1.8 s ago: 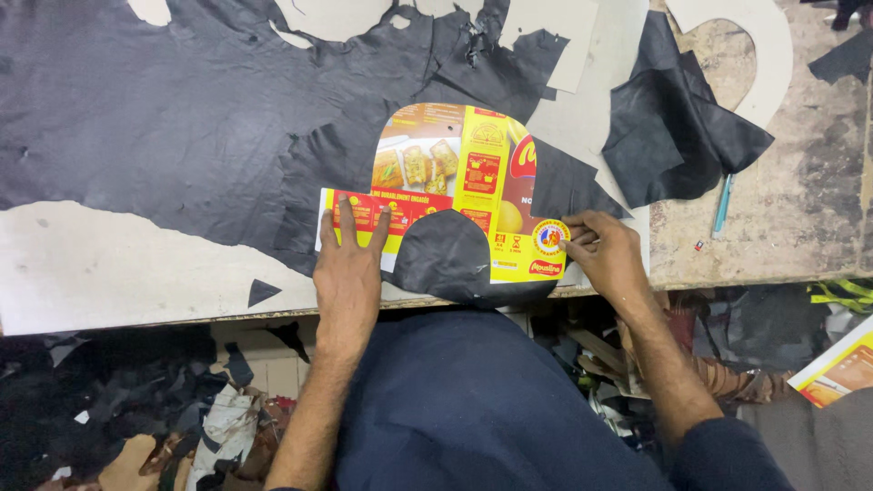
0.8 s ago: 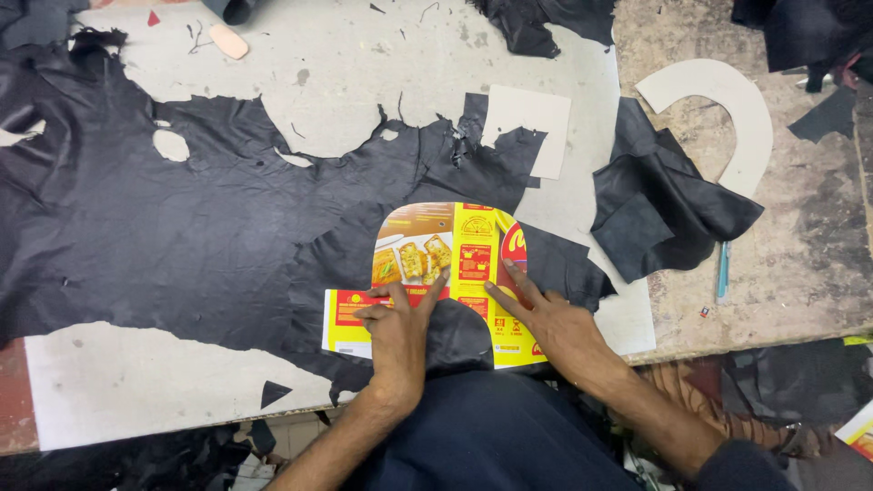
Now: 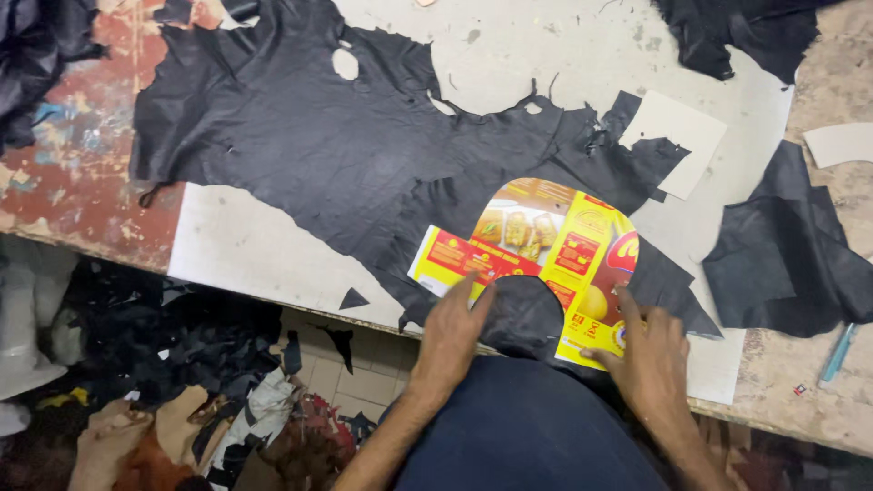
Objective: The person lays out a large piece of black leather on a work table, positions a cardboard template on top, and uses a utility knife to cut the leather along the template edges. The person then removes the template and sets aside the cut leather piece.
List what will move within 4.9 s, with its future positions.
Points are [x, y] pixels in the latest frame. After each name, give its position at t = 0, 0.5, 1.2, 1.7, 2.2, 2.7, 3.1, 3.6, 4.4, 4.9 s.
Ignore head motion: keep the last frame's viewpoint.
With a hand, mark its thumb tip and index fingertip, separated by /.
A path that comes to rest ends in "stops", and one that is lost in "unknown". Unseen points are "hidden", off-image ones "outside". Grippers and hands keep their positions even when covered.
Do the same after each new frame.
yellow and red printed cardboard template: [546, 255] outside outside stops
large black leather hide: [314, 143] [314, 143] [314, 143] [390, 171] [297, 101] [173, 74] stops
smaller black leather piece: [525, 289] [537, 260] [853, 331] outside [816, 239] [443, 217] [458, 218] [482, 233] [596, 121] [462, 206]
left hand: [475, 318]/[492, 287] [436, 295]/[408, 288] [573, 361]/[594, 340] [502, 310]/[503, 306] [151, 55]/[153, 64] [289, 197]/[263, 161] [359, 188]/[338, 174] [386, 198]/[394, 200] [330, 11]/outside [332, 173]/[332, 165]
right hand: [593, 354]/[622, 287] outside outside outside [715, 281]/[761, 276] [491, 308]/[508, 289] [579, 261]/[591, 265] [601, 253]/[584, 256] outside [577, 256]/[583, 207]

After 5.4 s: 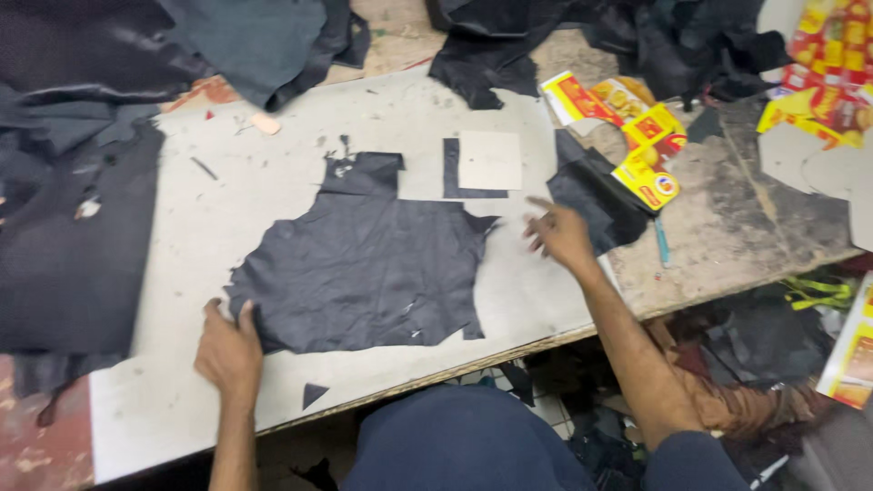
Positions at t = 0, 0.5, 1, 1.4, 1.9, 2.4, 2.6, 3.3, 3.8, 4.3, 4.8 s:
yellow and red printed cardboard template: [634, 123] [631, 117] [488, 192] [359, 259] [347, 258] [351, 256] [345, 261] [348, 270] [356, 267] stops
smaller black leather piece: [368, 266] [370, 270] [367, 264] [363, 304] [347, 300] [347, 300] [347, 300] [347, 300] [347, 300] [413, 322] [417, 325]
left hand: [249, 310]/[218, 306] [247, 320]/[230, 317] [251, 321]/[227, 314] [258, 334]/[228, 321] [270, 338]/[261, 303] [336, 353]/[325, 309] [329, 353]/[320, 310] [412, 290]/[387, 247] [435, 294]/[400, 235] [445, 281]/[409, 228] [442, 292]/[406, 225]
right hand: [535, 219]/[535, 200] [632, 142]/[690, 133] [551, 158]/[559, 121] [413, 242]/[407, 185] [413, 238]/[395, 217] [412, 244]/[397, 220] [408, 245]/[394, 222] [421, 244]/[411, 224] [486, 272]/[500, 256] [473, 280]/[487, 279] [483, 280]/[493, 279]

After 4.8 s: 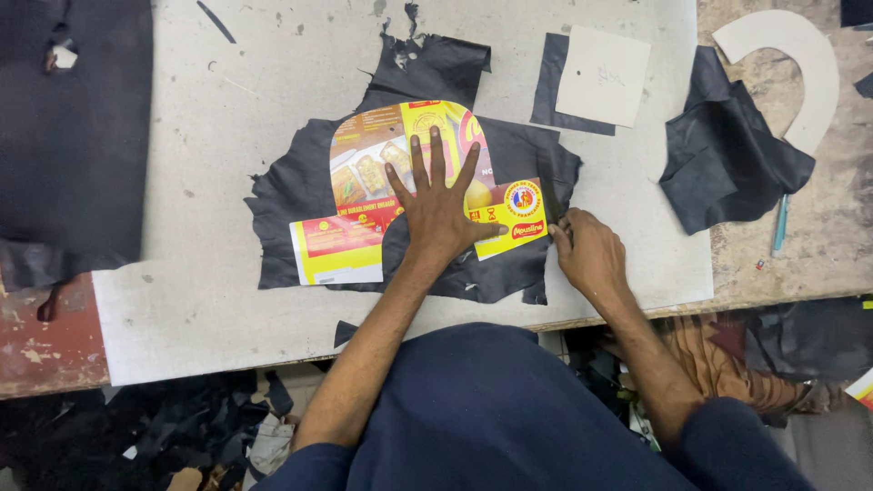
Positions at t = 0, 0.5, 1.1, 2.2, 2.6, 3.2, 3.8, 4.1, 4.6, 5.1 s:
smaller black leather piece: [471, 273] [476, 271] [454, 264] [454, 264] [454, 264] [436, 232] [431, 231] [418, 235] stops
left hand: [502, 235]/[476, 144] [507, 233]/[480, 146] [487, 218]/[477, 154] [465, 227]/[452, 160] [334, 264]/[280, 244] [299, 265]/[268, 264] [281, 268]/[268, 275] [297, 277]/[293, 235] [325, 272]/[315, 245] [305, 263]/[306, 233]
right hand: [553, 229]/[565, 229] [562, 228]/[567, 214] [544, 235]/[550, 197] [524, 237]/[449, 191] [516, 213]/[425, 184] [518, 209]/[428, 181] [511, 212]/[426, 181] [514, 220]/[425, 183] [519, 232]/[422, 174] [502, 233]/[413, 166]

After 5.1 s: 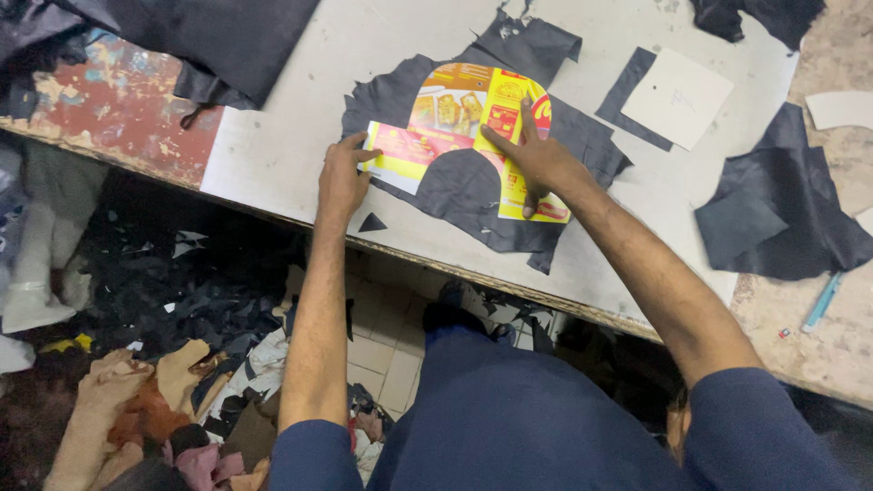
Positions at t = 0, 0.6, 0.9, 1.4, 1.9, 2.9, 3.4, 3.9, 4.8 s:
teal utility knife: [821, 303] [821, 303] [821, 303] [853, 279] [645, 159] [568, 127] [550, 200] [572, 181] [594, 173]
left hand: [366, 176]/[377, 152] [518, 188]/[515, 113] [520, 198]/[510, 117] [524, 196]/[514, 118] [529, 193]/[526, 122] [528, 204]/[541, 119] [492, 170]/[548, 124] [507, 182]/[550, 123] [529, 195]/[550, 141]
right hand: [536, 217]/[482, 130] [526, 204]/[504, 157] [639, 280]/[641, 260] [849, 287]/[859, 286] [644, 172]/[656, 143] [563, 141]/[564, 118] [541, 204]/[549, 179] [580, 197]/[561, 175] [610, 193]/[594, 168]

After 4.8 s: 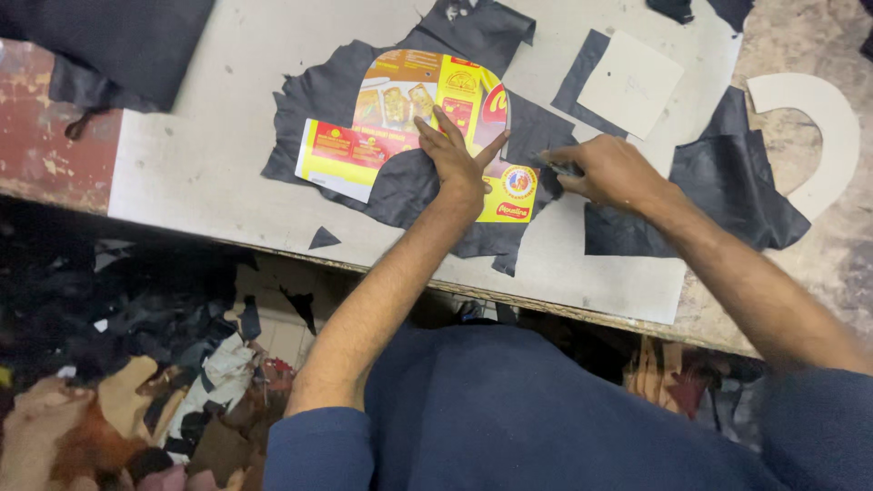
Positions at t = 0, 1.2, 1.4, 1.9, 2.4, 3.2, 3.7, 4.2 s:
teal utility knife: [552, 164] [567, 178] [678, 93] [444, 65] [364, 90] [353, 28] [369, 12] outside
small black leather offcut: hidden [589, 160] [662, 30] outside stops
left hand: [486, 186]/[505, 128] [497, 198]/[541, 169] [486, 177]/[487, 144] [458, 148]/[431, 109] [413, 142]/[376, 122] [434, 136]/[387, 105] stops
right hand: [569, 184]/[552, 158] [577, 207]/[572, 182] [646, 119]/[651, 89] [462, 72]/[455, 54] [386, 100]/[376, 90] [389, 96]/[368, 102] [395, 88]/[378, 89] [389, 65]/[382, 59]

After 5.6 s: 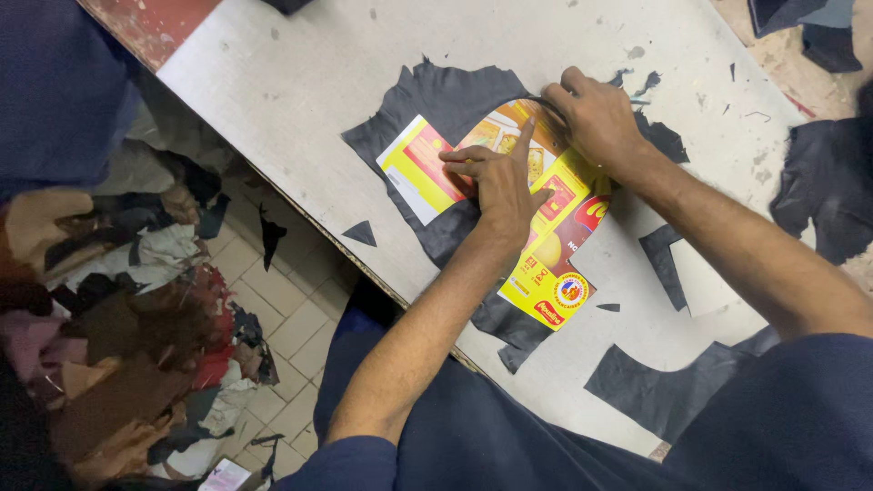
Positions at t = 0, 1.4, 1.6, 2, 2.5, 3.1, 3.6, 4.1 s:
yellow and red printed cardboard template: [516, 191] [500, 130] [521, 174] [489, 172] [503, 177] [520, 183] [499, 179] [506, 177]
teal utility knife: hidden hidden [585, 223] [734, 480] outside outside [680, 260] hidden
left hand: [547, 196]/[530, 115] [551, 168]/[508, 97] [554, 175]/[511, 108] [518, 196]/[502, 118] unknown
right hand: [554, 113]/[550, 96] [550, 112]/[556, 88] [589, 215]/[600, 195] [769, 480]/[779, 480] outside outside [683, 274]/[686, 248] [543, 101]/[526, 75]

